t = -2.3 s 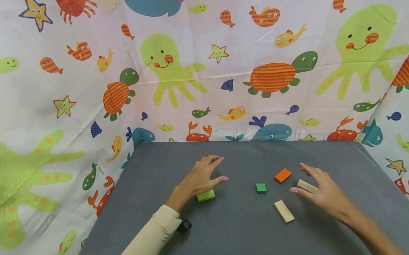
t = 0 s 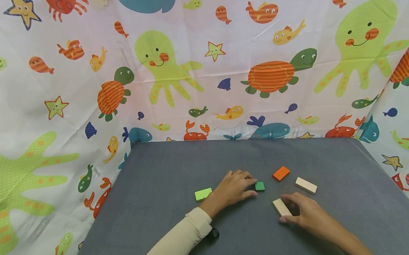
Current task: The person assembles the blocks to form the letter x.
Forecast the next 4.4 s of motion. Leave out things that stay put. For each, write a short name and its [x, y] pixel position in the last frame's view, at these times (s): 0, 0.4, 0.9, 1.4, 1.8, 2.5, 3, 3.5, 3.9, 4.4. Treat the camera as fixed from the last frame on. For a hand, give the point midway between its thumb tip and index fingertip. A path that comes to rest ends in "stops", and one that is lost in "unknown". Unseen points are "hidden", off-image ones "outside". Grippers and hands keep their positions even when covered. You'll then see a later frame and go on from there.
dark green square block: [259, 186] [259, 186] [260, 187] [260, 187] [260, 187] [257, 189] [259, 193] [262, 196] [264, 197] [265, 200]
left hand: [258, 186] [259, 187] [259, 185] [259, 185] [259, 186] [257, 185] [259, 190] [263, 192] [264, 194] [265, 196]

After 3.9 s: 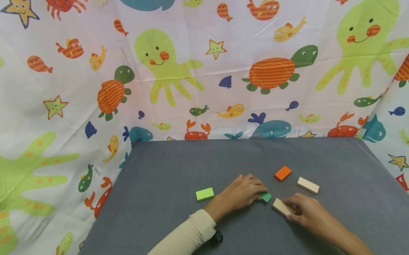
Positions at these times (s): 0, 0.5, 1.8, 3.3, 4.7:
left hand: [266, 193] [267, 195] [269, 199] [254, 191] [210, 193]
right hand: [283, 210] [282, 212] [281, 213] [276, 203] [271, 199]

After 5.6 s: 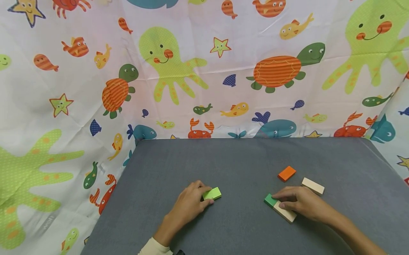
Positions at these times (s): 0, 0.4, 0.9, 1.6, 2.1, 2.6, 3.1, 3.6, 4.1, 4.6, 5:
lime green block: [212, 194] [222, 198] [233, 203] [249, 208] [256, 210] [259, 210] [263, 209] [264, 209] stops
left hand: [215, 194] [224, 198] [235, 204] [251, 209] [257, 211] [259, 211] [263, 211] [264, 212] [265, 213] [265, 212] [269, 209]

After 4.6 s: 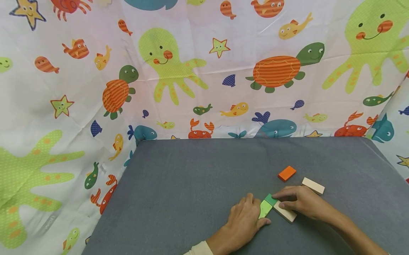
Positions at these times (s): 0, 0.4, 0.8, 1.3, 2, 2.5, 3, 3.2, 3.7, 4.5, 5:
plain wooden block: [313, 186] [313, 186] [313, 186] [313, 186] [313, 186] [313, 186] [312, 186] [312, 186] [311, 185] [302, 180] [295, 182]
left hand: [265, 213] [269, 209] [278, 212] [281, 217] stops
right hand: [275, 201] [274, 201] [276, 200] [283, 193] [299, 182] [307, 182] [309, 183] [309, 184] [308, 184] [302, 181] [294, 183]

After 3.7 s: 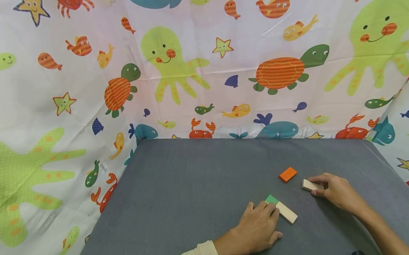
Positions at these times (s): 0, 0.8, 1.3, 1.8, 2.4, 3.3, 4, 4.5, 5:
plain wooden block: [313, 186] [304, 181] [297, 183] [292, 187] [286, 190] [283, 191] stops
right hand: [310, 185] [303, 182] [296, 184] [289, 188] [284, 190] [280, 192] [277, 193] stops

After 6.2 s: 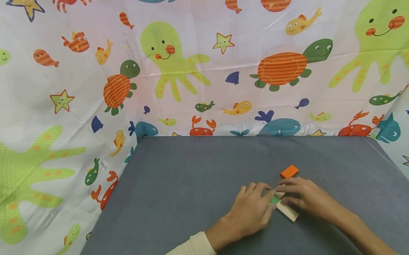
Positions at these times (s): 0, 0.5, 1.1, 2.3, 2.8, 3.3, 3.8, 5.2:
orange block: [289, 172] [289, 172] [289, 172] [289, 172] [293, 171] [292, 170] [287, 167] [267, 178]
left hand: [276, 197] [266, 179] [273, 168] [292, 172] [292, 175] [290, 175] [285, 169] [265, 175]
right hand: [278, 195] [279, 203] [280, 207] stops

